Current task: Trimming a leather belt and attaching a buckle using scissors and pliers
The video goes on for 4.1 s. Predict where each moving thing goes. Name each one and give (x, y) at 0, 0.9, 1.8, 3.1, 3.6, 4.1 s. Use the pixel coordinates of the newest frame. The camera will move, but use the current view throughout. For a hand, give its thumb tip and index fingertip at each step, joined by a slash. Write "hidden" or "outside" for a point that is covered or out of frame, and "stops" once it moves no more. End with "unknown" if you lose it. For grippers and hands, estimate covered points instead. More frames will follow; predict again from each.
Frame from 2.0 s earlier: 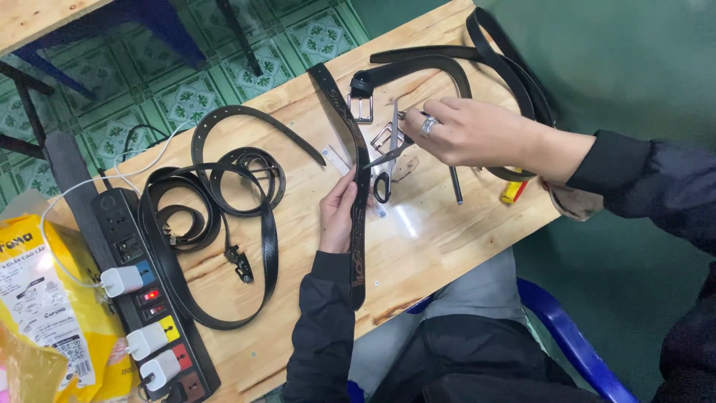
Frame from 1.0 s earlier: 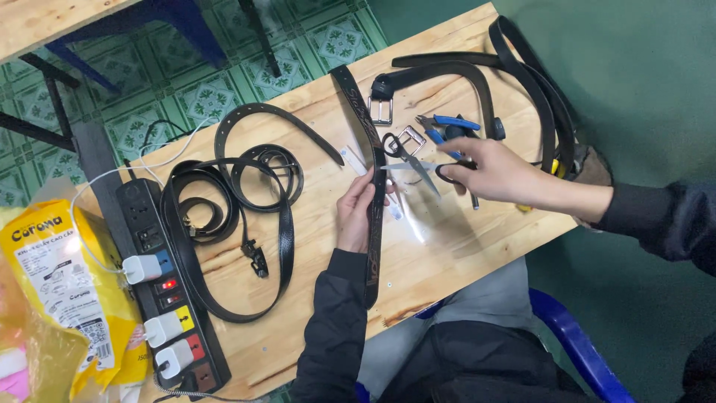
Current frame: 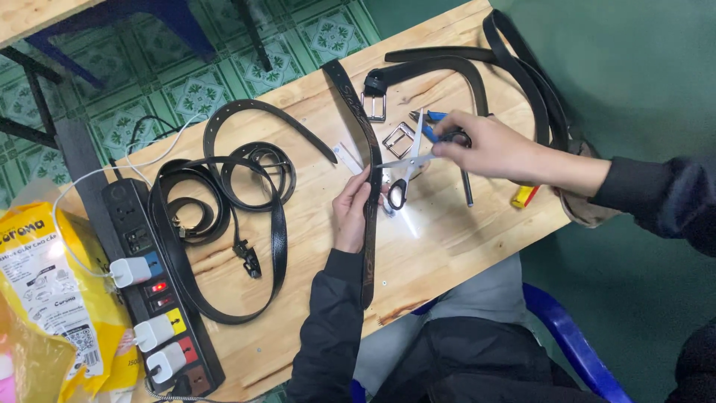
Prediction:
right hand: (435, 158)/(436, 138) (445, 181)/(440, 153) (442, 152)/(421, 148) (439, 159)/(443, 141) (440, 158)/(433, 184) (452, 182)/(437, 179)

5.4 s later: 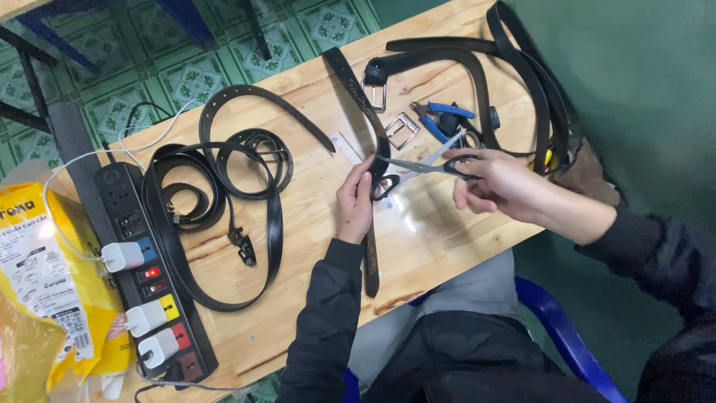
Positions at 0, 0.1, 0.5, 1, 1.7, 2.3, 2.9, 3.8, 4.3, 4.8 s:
black leather belt strap with lettering: (379, 166) (386, 167) (398, 171) (391, 180) (361, 180) (358, 175) (364, 175) (370, 179) (370, 180) (363, 174)
black-handled scissors: (422, 168) (429, 175) (442, 188) (435, 197) (441, 176) (430, 176) stops
blue-handled cutting pliers: (436, 115) (436, 115) (436, 115) (436, 115) (436, 115) (436, 115) (428, 115) (431, 101) (424, 104) (414, 111)
left hand: (366, 174)/(375, 156) (371, 173)/(380, 155) (380, 177)/(392, 164) (387, 181)/(393, 177) (361, 173)/(364, 173) (359, 166)/(362, 170) (363, 166)/(368, 167) (367, 169)/(371, 159) (379, 168)/(372, 159) (357, 165)/(363, 158)
right hand: (459, 168)/(445, 157) (465, 181)/(452, 161) (489, 211)/(463, 184) (470, 216)/(448, 208) (459, 205)/(439, 187) (450, 193)/(430, 159) (439, 130)/(448, 116) (443, 128)/(458, 102) (438, 123)/(454, 111) (417, 124)/(438, 114)

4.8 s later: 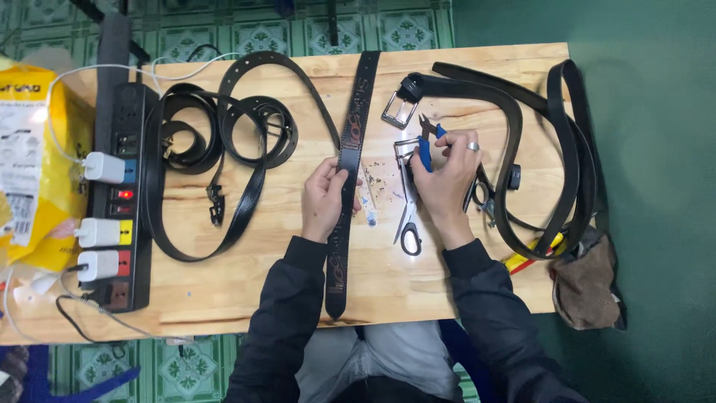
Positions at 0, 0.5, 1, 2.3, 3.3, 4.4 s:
blue-handled cutting pliers: (430, 140) (420, 145) (413, 148) (391, 165) (396, 163) (397, 160)
left hand: (343, 169)/(353, 164) (353, 175)/(355, 172) (342, 177)/(356, 168) (354, 181)/(363, 159) (347, 179)/(338, 168) (339, 170)/(359, 163)
right hand: (420, 151)/(441, 149) (409, 151)/(429, 151) (397, 156)/(425, 140) (395, 160)/(382, 150) (395, 159)/(383, 148) (405, 156)/(385, 146)

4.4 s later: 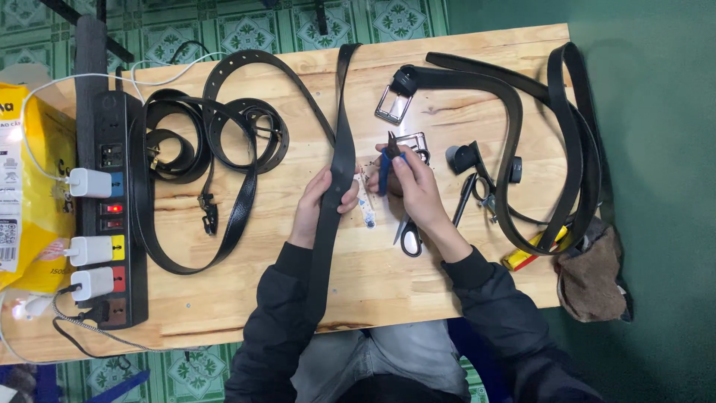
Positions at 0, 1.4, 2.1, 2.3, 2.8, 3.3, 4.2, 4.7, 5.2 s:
black leather belt strap with lettering: (339, 182) (345, 181) (347, 181) (346, 180) (343, 180) (348, 179) (348, 179) stops
blue-handled cutting pliers: (389, 162) (366, 207) (368, 207) (370, 206) (366, 201) (366, 203) (369, 206) (371, 207) (376, 203)
left hand: (330, 176)/(350, 167) (335, 177)/(350, 173) (340, 177)/(351, 176) (337, 176)/(349, 177) (334, 172)/(346, 171) (338, 174)/(349, 173) (339, 174)/(351, 175) (341, 176)/(350, 176) (344, 179)/(352, 179)
right hand: (397, 159)/(376, 149) (355, 209)/(347, 217) (356, 206)/(350, 217) (355, 202)/(357, 219) (359, 201)/(352, 209) (359, 202)/(346, 209) (364, 200)/(350, 211) (365, 202)/(358, 213) (368, 200)/(366, 214)

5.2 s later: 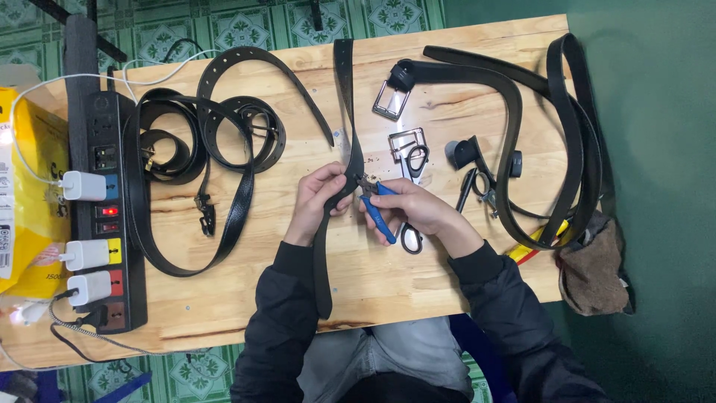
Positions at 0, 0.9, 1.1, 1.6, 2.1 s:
black leather belt strap with lettering: (352, 176) (349, 176) (349, 178) (353, 183) (354, 196)
blue-handled cutting pliers: (376, 200) (375, 198) (373, 200) (379, 207) (383, 217)
left hand: (343, 177)/(351, 176) (341, 173)/(350, 170) (342, 174)/(350, 177) (342, 185)/(349, 192) (343, 197)/(345, 206)
right hand: (368, 198)/(366, 213) (367, 195)/(364, 211) (363, 199)/(361, 217) (366, 206)/(365, 225) (375, 216)/(376, 231)

